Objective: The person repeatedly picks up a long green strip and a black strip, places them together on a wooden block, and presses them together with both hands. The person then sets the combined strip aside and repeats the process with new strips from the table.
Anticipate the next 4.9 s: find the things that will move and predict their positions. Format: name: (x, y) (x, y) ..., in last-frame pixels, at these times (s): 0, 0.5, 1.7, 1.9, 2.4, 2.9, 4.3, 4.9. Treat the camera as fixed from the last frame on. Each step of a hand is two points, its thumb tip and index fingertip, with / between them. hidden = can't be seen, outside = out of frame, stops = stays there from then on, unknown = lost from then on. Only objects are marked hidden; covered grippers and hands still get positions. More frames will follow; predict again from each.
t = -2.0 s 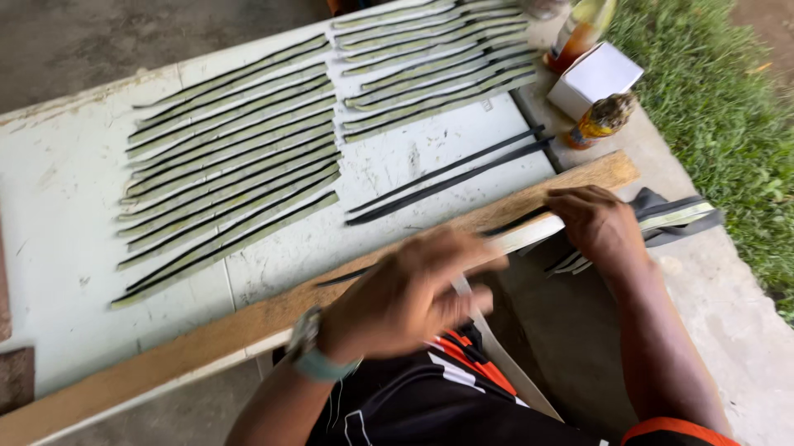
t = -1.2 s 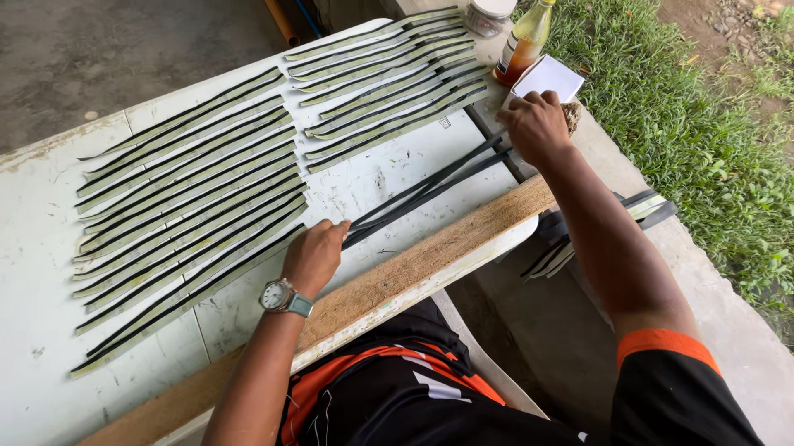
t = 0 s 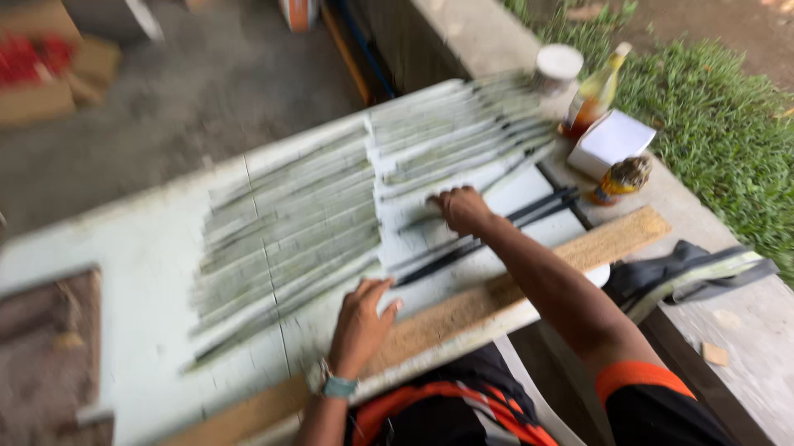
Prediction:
green and black strip: (478, 195) (468, 170) (415, 311) (427, 301) (425, 301) (422, 294) (429, 283) (425, 288)
left hand: (398, 304)/(388, 279) (438, 249)/(433, 238) (296, 369)/(278, 351) (312, 330)/(301, 320) (491, 272)/(482, 261) (496, 271)/(493, 259) (486, 272)/(498, 262) (484, 273)/(493, 265)
right hand: (446, 219)/(430, 205) (440, 154)/(444, 132) (504, 280)/(501, 267) (508, 264)/(506, 258) (523, 250)/(522, 245) (524, 242)/(537, 247) (515, 263)/(508, 255) (515, 270)/(508, 257)

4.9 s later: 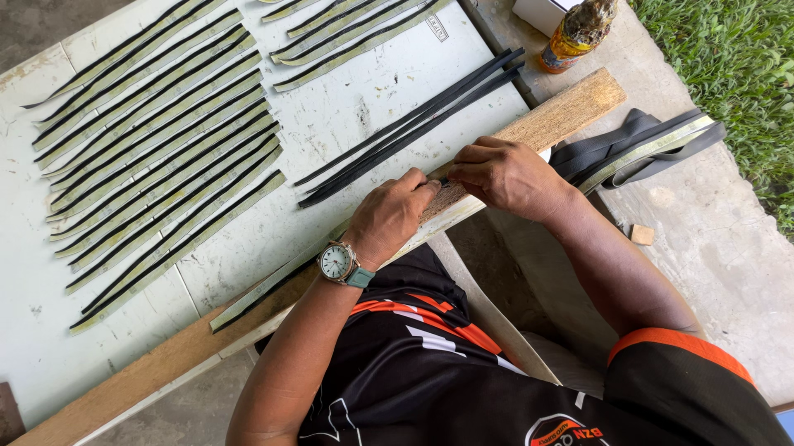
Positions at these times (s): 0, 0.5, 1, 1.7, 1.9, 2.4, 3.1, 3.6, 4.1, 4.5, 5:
green and black strip: (320, 255) (326, 252) (321, 257) (330, 250) (328, 250) (336, 243) (350, 241) (352, 234) (348, 245) (347, 242) (340, 246)
left hand: (422, 196)/(433, 184) (417, 203)/(426, 189) (408, 212)/(414, 196) (381, 229)/(388, 217) (378, 230)/(386, 216) (377, 231)/(387, 215) (350, 250)/(357, 236) (349, 250)/(353, 234) (325, 266)/(333, 251) (331, 266)/(329, 255) (321, 277)/(327, 252)
right hand: (458, 190)/(450, 175) (478, 204)/(442, 170) (475, 207)/(434, 181) (457, 222)/(420, 191) (453, 221)/(415, 191) (433, 231)/(397, 202) (417, 245)/(380, 215) (406, 252)/(366, 226) (395, 258)/(354, 233) (374, 278)/(342, 238) (448, 212)/(435, 175)

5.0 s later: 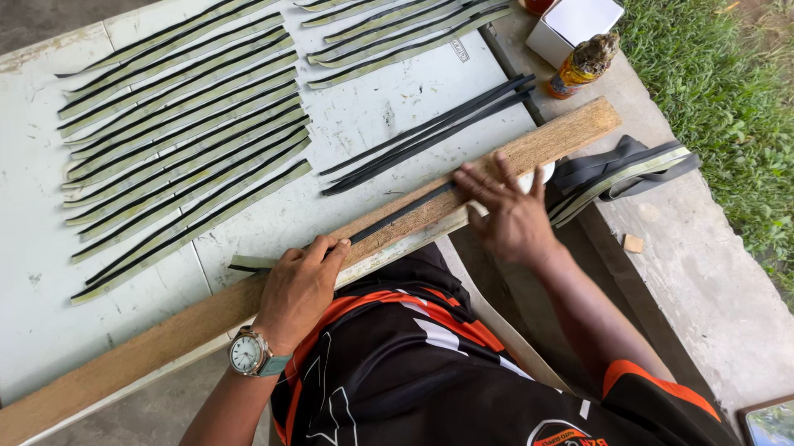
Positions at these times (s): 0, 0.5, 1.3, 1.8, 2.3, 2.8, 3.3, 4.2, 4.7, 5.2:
green and black strip: (357, 237) (378, 235) (471, 186) (475, 181) (468, 184) (465, 184) (469, 182) (468, 181) (473, 173) (479, 175)
left hand: (336, 266)/(344, 242) (362, 253)/(365, 240) (444, 203)/(450, 193) (440, 205)/(443, 194) (418, 216)/(425, 203) (415, 217)/(419, 203) (398, 227)/(402, 217) (369, 240)/(381, 228) (372, 240)/(379, 233) (363, 243)/(368, 236)
right hand: (463, 210)/(452, 175) (499, 176)/(489, 170) (502, 206)/(472, 178) (485, 207)/(461, 178) (480, 216)/(456, 184) (464, 222)/(437, 192) (458, 230)/(425, 199) (431, 245)/(402, 213) (419, 247)/(391, 215) (418, 250)/(381, 225)

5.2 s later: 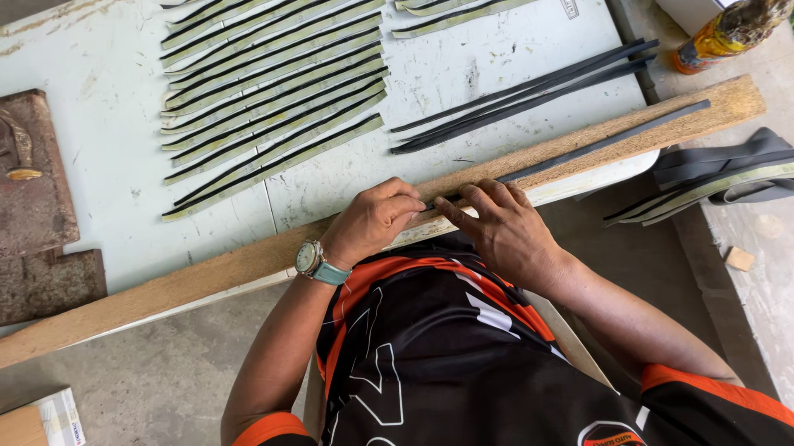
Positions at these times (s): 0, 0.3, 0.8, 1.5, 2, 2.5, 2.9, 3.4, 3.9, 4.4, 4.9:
green and black strip: (557, 160) (562, 158) (560, 154) (596, 154) (639, 151) (607, 154) (592, 149) (581, 154) (600, 157) (586, 161) (587, 123)
left hand: (417, 214)/(423, 208) (417, 213)/(422, 209) (417, 246)/(412, 203) (414, 250)/(419, 202) (421, 246)/(422, 201) (565, 180)/(571, 126) (471, 220)/(461, 167) (422, 242)/(414, 188) (416, 249)/(411, 196) (426, 215)/(416, 201) (425, 173)/(416, 175)
right hand: (472, 231)/(438, 199) (466, 233)/(434, 198) (455, 241)/(432, 198) (549, 191)/(542, 149) (704, 123)/(716, 77) (596, 179)/(604, 125) (594, 175)/(598, 125) (462, 231)/(454, 182) (632, 153)/(634, 108) (681, 123)/(680, 105) (673, 73)/(661, 70)

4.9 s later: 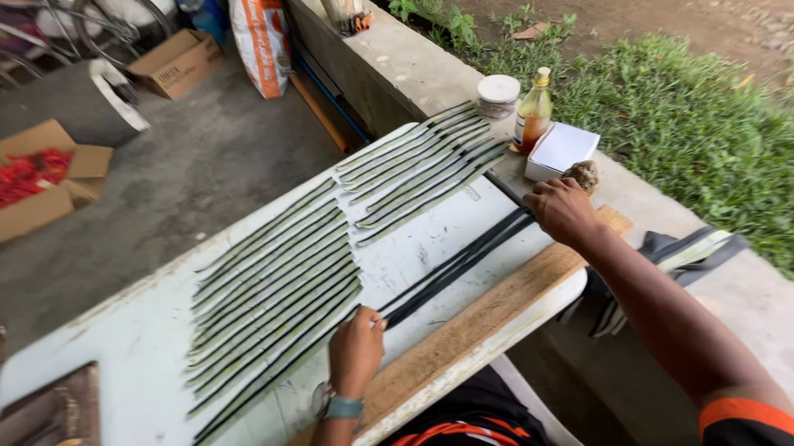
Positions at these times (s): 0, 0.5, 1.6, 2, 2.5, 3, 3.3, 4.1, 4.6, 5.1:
green and black strip: (457, 265) (444, 243) stops
green and black strip: (437, 198) (439, 183) (392, 247) (399, 326) (369, 349) stops
left hand: (385, 322)/(379, 325) (388, 310)/(377, 299) (392, 294)/(397, 290) (339, 389)/(338, 404) (278, 389)/(259, 379) (457, 302)/(451, 287) (448, 300)/(451, 290) (445, 302)/(450, 296) (446, 306)/(450, 301) (438, 312)/(443, 300)
right hand: (535, 206)/(529, 205) (426, 209)/(420, 206) (439, 164)/(436, 153) (472, 274)/(469, 267) (468, 281)/(464, 277) (466, 281)/(461, 277) (465, 285)/(462, 280) (470, 292)/(461, 282) (490, 305)/(458, 281) (489, 313)/(454, 289)

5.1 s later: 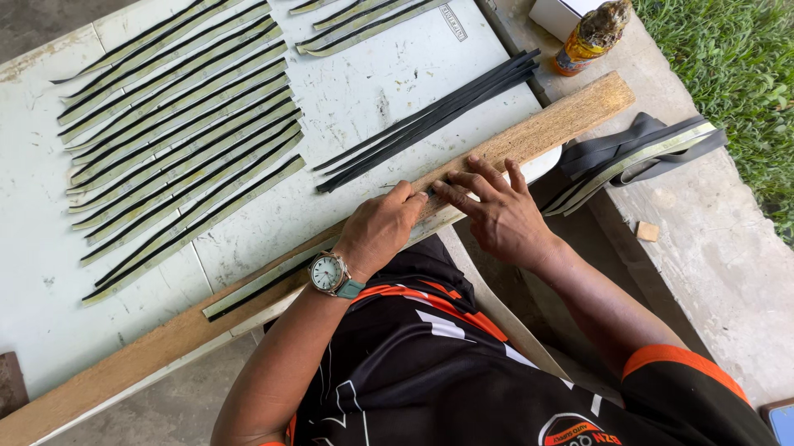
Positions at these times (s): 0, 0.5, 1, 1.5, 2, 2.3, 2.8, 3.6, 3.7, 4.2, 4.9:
green and black strip: (323, 254) (323, 248) (322, 250) (329, 245) (345, 242) (343, 242) (345, 242) (353, 238) (354, 237) (458, 184) (455, 183)
left hand: (413, 208)/(420, 193) (387, 219)/(394, 205) (383, 224)/(389, 208) (361, 237)/(371, 223) (335, 255)/(349, 240) (332, 255)/(344, 241) (335, 252)/(343, 240) (336, 257)/(346, 240) (336, 254)/(345, 239) (461, 184)/(461, 178) (435, 199)/(442, 185)
right hand: (471, 214)/(436, 182) (451, 217)/(424, 183) (440, 223)/(404, 195) (427, 236)/(389, 207) (415, 247)/(375, 216) (412, 251)/(369, 224) (397, 262)/(360, 228) (465, 190)/(449, 174) (468, 193)/(452, 181) (556, 153)/(534, 118) (497, 200)/(466, 169)

